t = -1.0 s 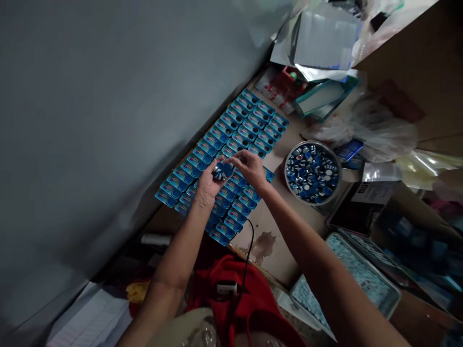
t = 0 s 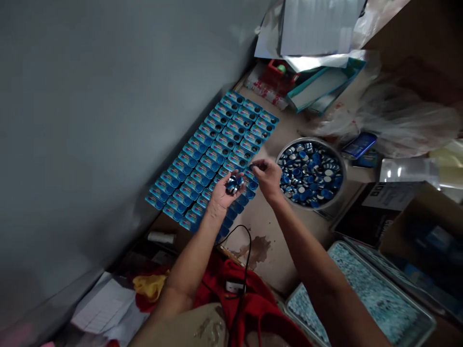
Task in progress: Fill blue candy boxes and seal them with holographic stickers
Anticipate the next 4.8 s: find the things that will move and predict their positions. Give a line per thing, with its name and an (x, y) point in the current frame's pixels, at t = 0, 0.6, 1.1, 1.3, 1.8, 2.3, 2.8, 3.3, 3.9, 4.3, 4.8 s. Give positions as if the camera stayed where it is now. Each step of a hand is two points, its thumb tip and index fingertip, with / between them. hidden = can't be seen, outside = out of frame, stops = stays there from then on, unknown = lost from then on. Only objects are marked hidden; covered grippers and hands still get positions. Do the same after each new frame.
handful of blue and silver caps: (234, 183) (213, 165) (224, 176) (224, 176) (215, 174) (204, 160) (222, 164) (230, 157) (228, 152) (234, 152) (235, 147)
left hand: (231, 174)/(236, 173) (207, 154)/(212, 151) (219, 164)/(225, 161) (221, 166)/(225, 163) (211, 161)/(216, 158) (198, 150)/(203, 147) (220, 152)/(225, 148) (227, 144)/(233, 140) (222, 137)/(228, 132) (229, 141)/(234, 135) (230, 135)/(239, 130)
right hand: (253, 167)/(251, 165) (244, 162)/(245, 157) (245, 163)/(245, 154) (234, 164)/(236, 164) (231, 159)/(229, 158) (228, 152)/(227, 143) (232, 165)/(230, 163) (251, 148)/(249, 148) (248, 150)/(250, 148) (249, 153)/(248, 153) (257, 145)/(261, 140)

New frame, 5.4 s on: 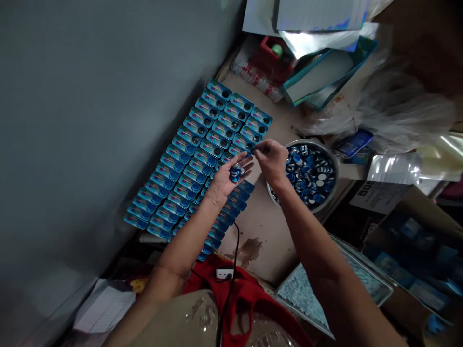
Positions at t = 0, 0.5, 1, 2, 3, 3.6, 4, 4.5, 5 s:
handful of blue and silver caps: (237, 173) (233, 160) (238, 173) (238, 161) (233, 157) (236, 139) (239, 142) (232, 138) (226, 134)
left hand: (238, 157)/(245, 155) (228, 143)/(238, 139) (239, 159)/(245, 156) (238, 145)/(245, 137) (231, 136)/(243, 131) (234, 119)/(242, 113) (235, 122)/(245, 117) (228, 124)/(245, 120) (212, 110)/(227, 107)
right hand: (254, 152)/(252, 151) (251, 142)/(254, 139) (250, 157)/(248, 157) (245, 150)/(242, 150) (234, 155)/(230, 153) (270, 120)/(269, 118) (263, 117)/(271, 109) (231, 140)/(226, 143) (242, 94)/(250, 99)

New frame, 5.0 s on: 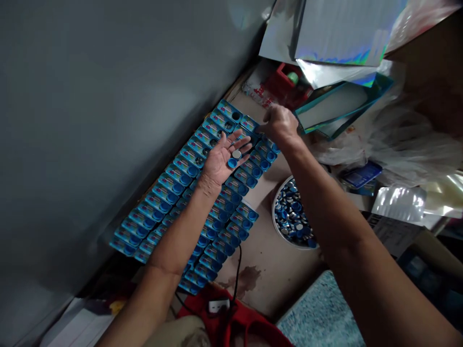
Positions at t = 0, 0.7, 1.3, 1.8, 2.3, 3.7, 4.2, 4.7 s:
handful of blue and silver caps: (234, 158) (230, 156) (226, 154) (224, 161) (221, 169) hidden hidden hidden
left hand: (222, 132)/(239, 130) (212, 144)/(231, 140) (205, 132)/(223, 125) (217, 155)/(234, 153) (207, 146)/(223, 143) (207, 197)/(200, 176) (205, 194)/(196, 173) (203, 192)/(194, 172)
right hand: (254, 115)/(261, 120) (226, 176)/(220, 177) (248, 123)/(255, 125) (224, 184)/(224, 178) (247, 147)/(244, 144) (239, 153)/(233, 149) (237, 152)/(239, 135) (264, 216)/(261, 214)

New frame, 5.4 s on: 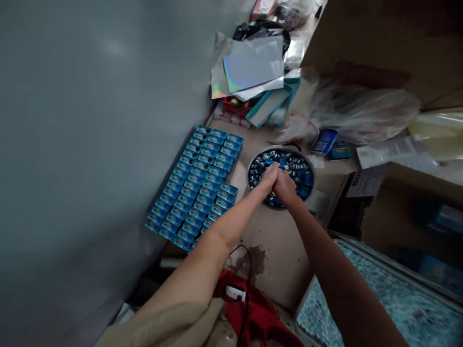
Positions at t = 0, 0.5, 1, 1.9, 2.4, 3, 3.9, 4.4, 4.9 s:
handful of blue and silver caps: hidden (271, 177) (239, 177) (188, 177) (193, 183) (188, 175) (188, 164) (184, 164) (178, 176)
right hand: (275, 177)/(275, 173) (283, 168)/(282, 168) (265, 172)/(262, 169) (213, 152)/(216, 154) (198, 178)/(200, 181) (211, 168)/(211, 164) (211, 129)/(210, 129) (205, 119)/(214, 126) (204, 189)/(200, 186)

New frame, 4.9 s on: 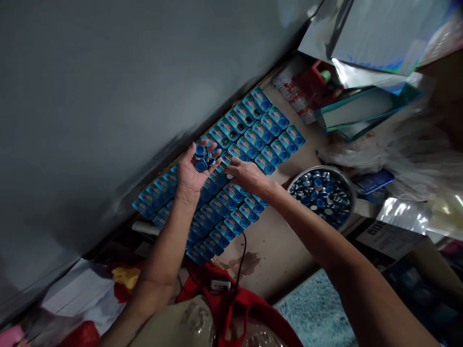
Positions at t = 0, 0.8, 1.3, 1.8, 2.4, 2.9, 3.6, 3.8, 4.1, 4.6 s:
handful of blue and silver caps: (204, 158) (221, 145) (227, 154) (225, 162) (226, 152) (225, 162) (217, 161) (216, 159) (216, 162) (224, 172)
left hand: (193, 142)/(204, 142) (208, 125)/(224, 126) (224, 142)/(232, 137) (226, 148)/(230, 146) (223, 138)/(233, 137) (223, 148)/(225, 150) (213, 148)/(223, 144) (212, 143)/(221, 143) (213, 140)/(220, 145) (225, 149)/(230, 152)
right hand: (231, 184)/(225, 178) (255, 101)/(260, 108) (246, 113)/(244, 112) (242, 141)/(241, 141) (249, 113)/(252, 112) (233, 153)/(227, 154) (244, 126)/(239, 126) (242, 124)/(242, 121) (239, 130)/(239, 125) (230, 153)/(230, 156)

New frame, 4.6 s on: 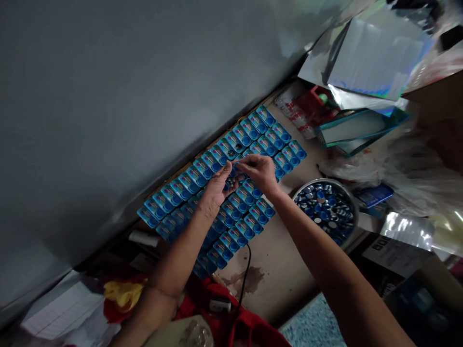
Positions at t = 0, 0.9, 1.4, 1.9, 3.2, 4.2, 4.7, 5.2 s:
round metal pan of blue and silver caps: (324, 214) (324, 214) (324, 214) (324, 214) (332, 215) (411, 172) (458, 147) (458, 147)
handful of blue and silver caps: (231, 180) (226, 179) (223, 185) (217, 180) hidden hidden hidden hidden
left hand: (234, 158)/(237, 162) (226, 160)/(230, 166) (224, 164)/(231, 170) (215, 163)/(222, 166) (256, 218)/(253, 198) (254, 226)/(247, 202) (258, 222)/(251, 199) (263, 218)/(257, 198)
right hand: (238, 162)/(238, 166) (234, 158)/(228, 157) (237, 154)/(235, 152) (230, 146)/(230, 138) (329, 245)/(329, 240) unknown

